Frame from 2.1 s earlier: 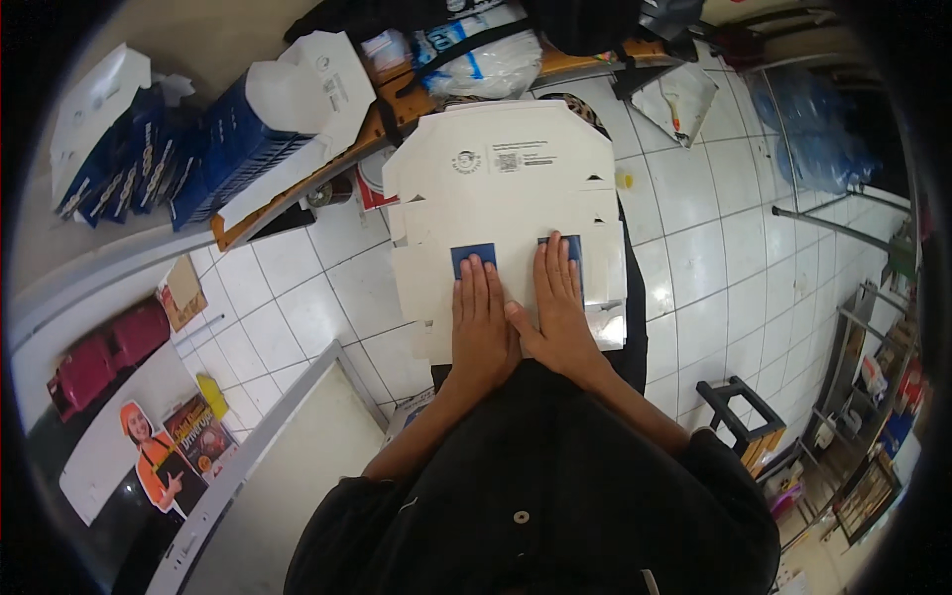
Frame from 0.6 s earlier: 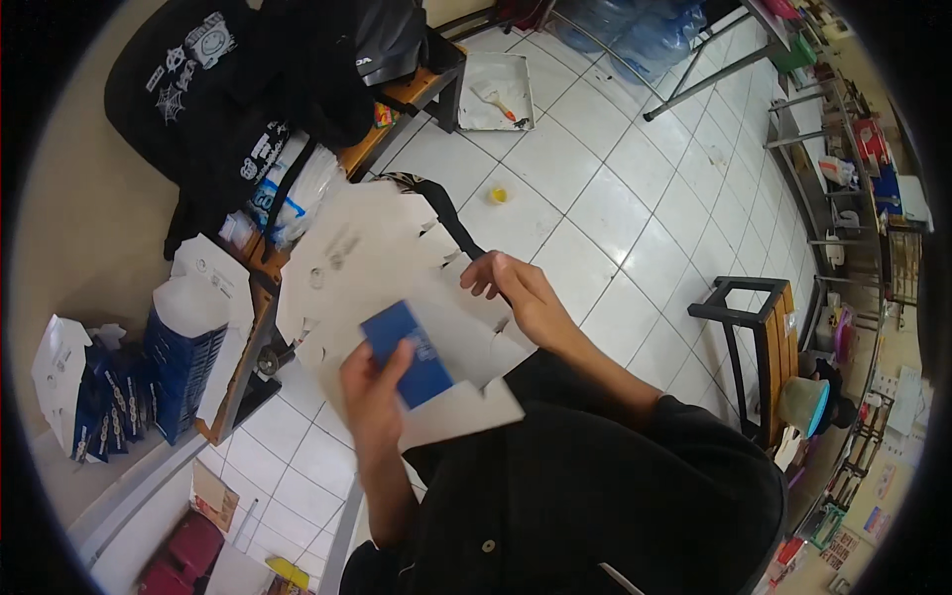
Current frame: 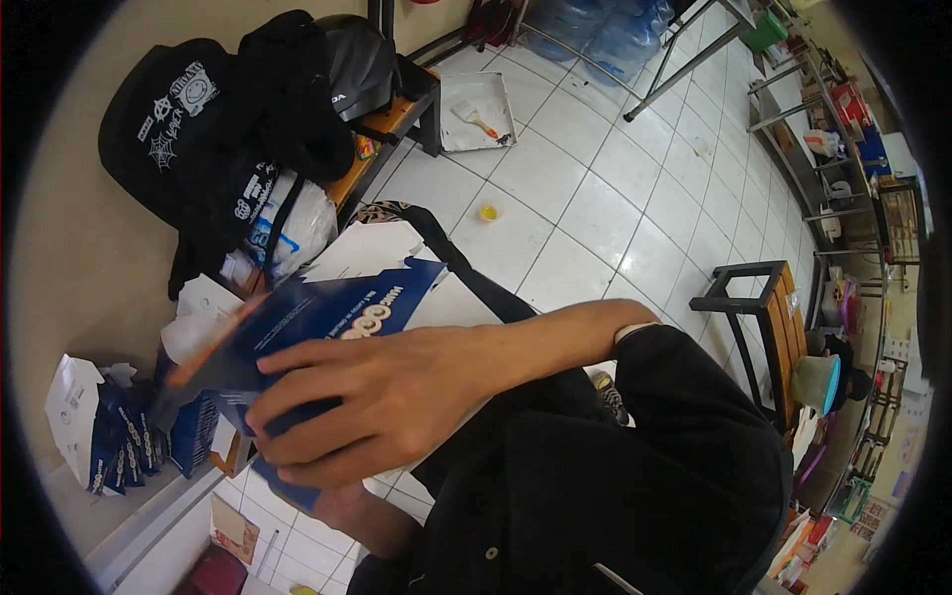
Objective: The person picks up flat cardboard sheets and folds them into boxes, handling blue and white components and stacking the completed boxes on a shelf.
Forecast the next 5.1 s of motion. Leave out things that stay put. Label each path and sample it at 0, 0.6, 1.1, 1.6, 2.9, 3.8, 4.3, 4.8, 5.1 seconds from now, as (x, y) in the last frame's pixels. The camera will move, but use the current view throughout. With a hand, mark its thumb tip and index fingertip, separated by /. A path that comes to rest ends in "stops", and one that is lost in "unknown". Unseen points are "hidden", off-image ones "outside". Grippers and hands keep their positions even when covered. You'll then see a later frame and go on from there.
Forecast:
blue and white cardboard box: (320, 350) (283, 399) (270, 400) (329, 329) (302, 349) (310, 379) (341, 377) (346, 358) (346, 359)
left hand: (263, 456)/(253, 407) (281, 424)/(285, 393) (267, 420)/(261, 394) (311, 445)/(296, 438) (324, 433)/(315, 422) (298, 479)/(241, 438) (360, 439)/(347, 417) (363, 450)/(354, 417) (355, 435)/(354, 412)
right hand: (341, 473)/(301, 468) (356, 425)/(332, 412) (330, 418)/(316, 406) (337, 367)/(321, 326) (350, 422)/(336, 397) (373, 308)/(327, 292) (344, 408)/(297, 356) (363, 448)/(335, 428) (348, 415)/(325, 399)

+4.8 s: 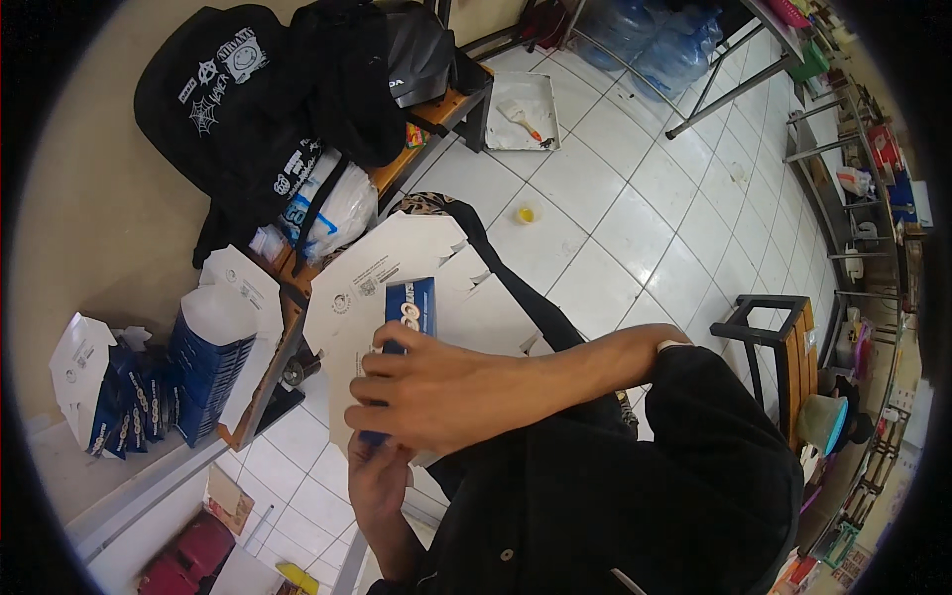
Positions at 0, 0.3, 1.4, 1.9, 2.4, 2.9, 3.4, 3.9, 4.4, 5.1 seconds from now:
blue and white cardboard box: (384, 350) (385, 351) (310, 376) (354, 392) (365, 387) (238, 392) (302, 256) (332, 214) (309, 229) (62, 411)
blue and white cardboard box: (85, 379) (85, 379) (85, 379) (85, 379) (85, 379) (85, 379) (91, 382) (52, 389) (83, 386) (95, 433)
left hand: (388, 443)/(381, 409) (383, 428)/(383, 404) (253, 482)/(232, 468) (350, 409)/(322, 388) (392, 430)/(355, 401) (290, 465)/(233, 474) (104, 435)/(90, 415) (78, 394)/(66, 394) (111, 371)/(89, 369) (221, 438)/(210, 456)
right hand: (393, 444)/(368, 421) (382, 409)/(362, 391) (368, 381)/(356, 366) (381, 395)/(372, 385) (396, 396)/(384, 384) (371, 386)/(348, 337) (412, 298)/(430, 253) (436, 267)/(455, 231) (420, 278)/(435, 237) (96, 431)/(60, 370)

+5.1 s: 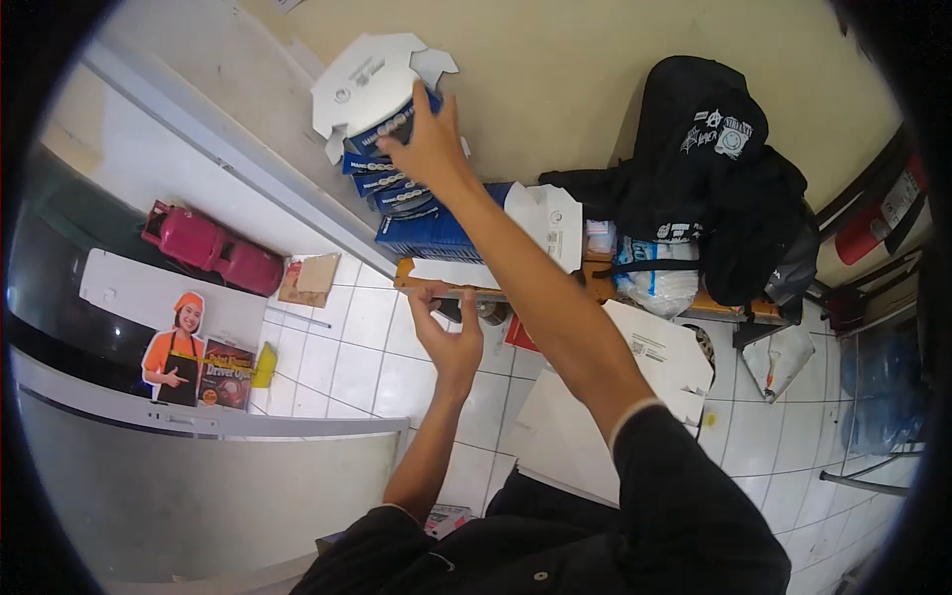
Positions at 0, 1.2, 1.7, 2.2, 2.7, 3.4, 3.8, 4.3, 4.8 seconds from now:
blue and white cardboard box: (379, 101) (389, 120) stops
blue and white cardboard box: (610, 405) (627, 408) (628, 407) (637, 411) (682, 394) (637, 347) (662, 343) (648, 397) (588, 402)
left hand: (467, 293)/(441, 287) (598, 462)/(591, 415) (634, 455)/(635, 415) (647, 440)/(641, 431) (640, 369)/(642, 355) (636, 367)/(640, 359) (628, 379)/(639, 355) (574, 444)/(578, 430) (593, 432)/(603, 414)
right hand: (382, 150)/(417, 88) (604, 460)/(644, 436) (632, 471)/(635, 460) (682, 468)/(664, 469) (651, 517)/(662, 446) (662, 427)/(662, 402) (645, 418)/(656, 386) (667, 416)/(686, 394) (633, 426)/(636, 402)

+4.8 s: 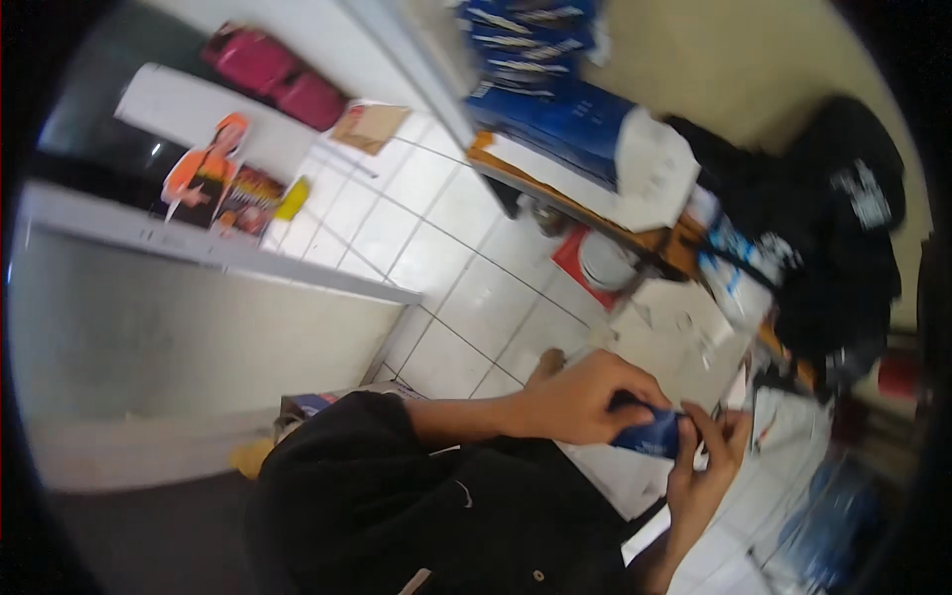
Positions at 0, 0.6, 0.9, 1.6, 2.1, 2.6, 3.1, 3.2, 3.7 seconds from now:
blue and white cardboard box: (666, 390) (724, 398) (627, 381) (621, 387) (649, 374) (682, 348) (678, 357) (662, 359) outside
left hand: (642, 417)/(660, 402) (629, 453)/(706, 327) (650, 433)/(661, 413) (628, 419)/(646, 383) (652, 421)/(678, 383) (668, 397)/(680, 374) (643, 437)/(672, 401) (628, 425)/(661, 386) (462, 22)/outside
right hand: (678, 428)/(694, 405) (779, 482)/(791, 416) (739, 441)/(767, 391) (670, 427)/(692, 401) (668, 435)/(677, 414) (699, 422)/(702, 412) (685, 423)/(688, 412) (677, 422)/(690, 408) (753, 435)/(782, 392)

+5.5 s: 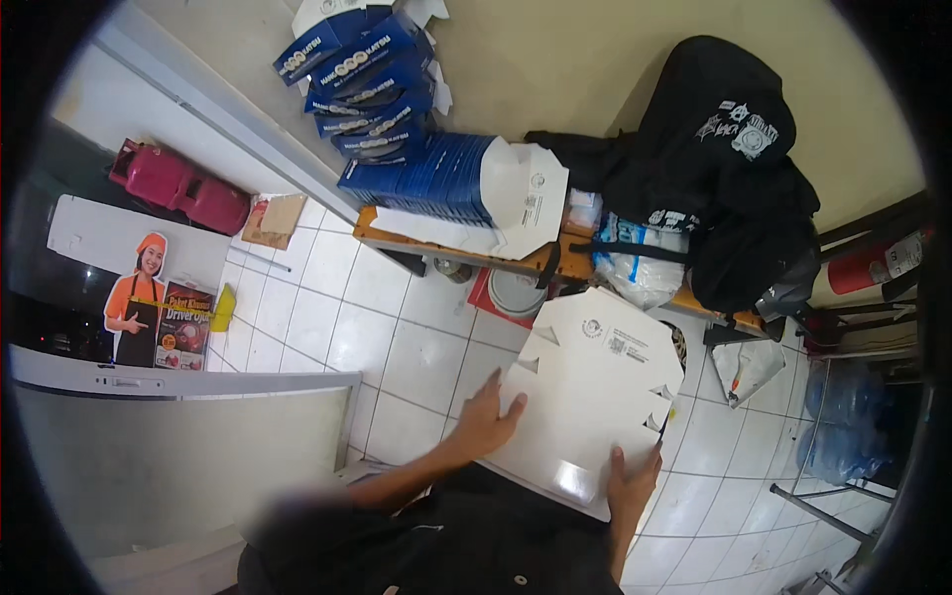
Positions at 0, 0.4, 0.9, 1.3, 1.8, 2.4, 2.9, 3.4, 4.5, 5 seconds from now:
blue and white cardboard box: (583, 402) (585, 399) (576, 397) (581, 402) (658, 379) (607, 384) (609, 379) (614, 376) (584, 420) (643, 373)
left hand: (519, 390)/(489, 353) (552, 454)/(537, 401) (601, 457)/(607, 420) (618, 440)/(609, 434) (650, 371)/(662, 352) (642, 381)/(646, 362) (651, 378)/(653, 371) (646, 379)/(655, 375) (551, 427)/(560, 410) (511, 453)/(507, 267)
right hand: (612, 451)/(654, 440) (580, 455)/(628, 433) (621, 456)/(612, 440) (664, 444)/(639, 440) (641, 511)/(669, 486) (667, 451)/(672, 440) (670, 424)/(677, 411) (658, 422)/(670, 405) (593, 430)/(610, 404) (710, 468)/(724, 388)

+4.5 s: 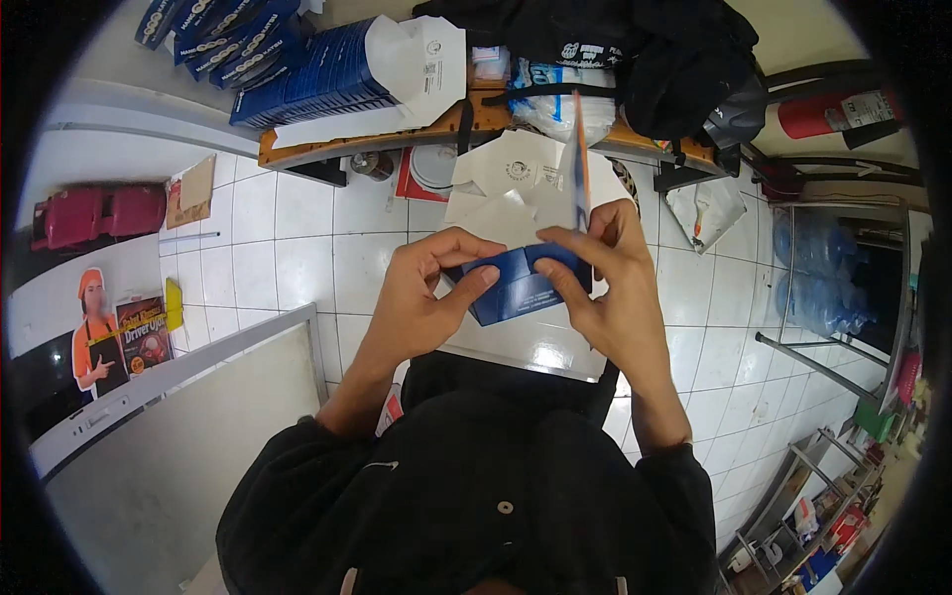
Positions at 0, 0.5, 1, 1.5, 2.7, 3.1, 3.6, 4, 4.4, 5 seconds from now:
blue and white cardboard box: (528, 253) (589, 196) (524, 262) (499, 243) (532, 234) (507, 227) (444, 123) hidden hidden hidden
flat blue and white cardboard sheet: (528, 275) (528, 275) (528, 275) (528, 275) (528, 275) (528, 275) (528, 275) (528, 275) (528, 275) (536, 254)
left hand: (495, 275)/(500, 255) (437, 304)/(385, 96) (527, 277)/(537, 272) (514, 262)/(520, 257) (524, 256)/(520, 224) (498, 308)/(501, 239) (406, 230)/(391, 162) unknown
right hand: (546, 270)/(557, 235) (697, 300)/(690, 210) (588, 270)/(591, 210) (545, 261)/(545, 237) (565, 256)/(558, 248) (550, 266)/(547, 254) (585, 224)/(611, 177) (655, 218)/(674, 188) (663, 248)/(668, 229) (587, 298)/(634, 291)

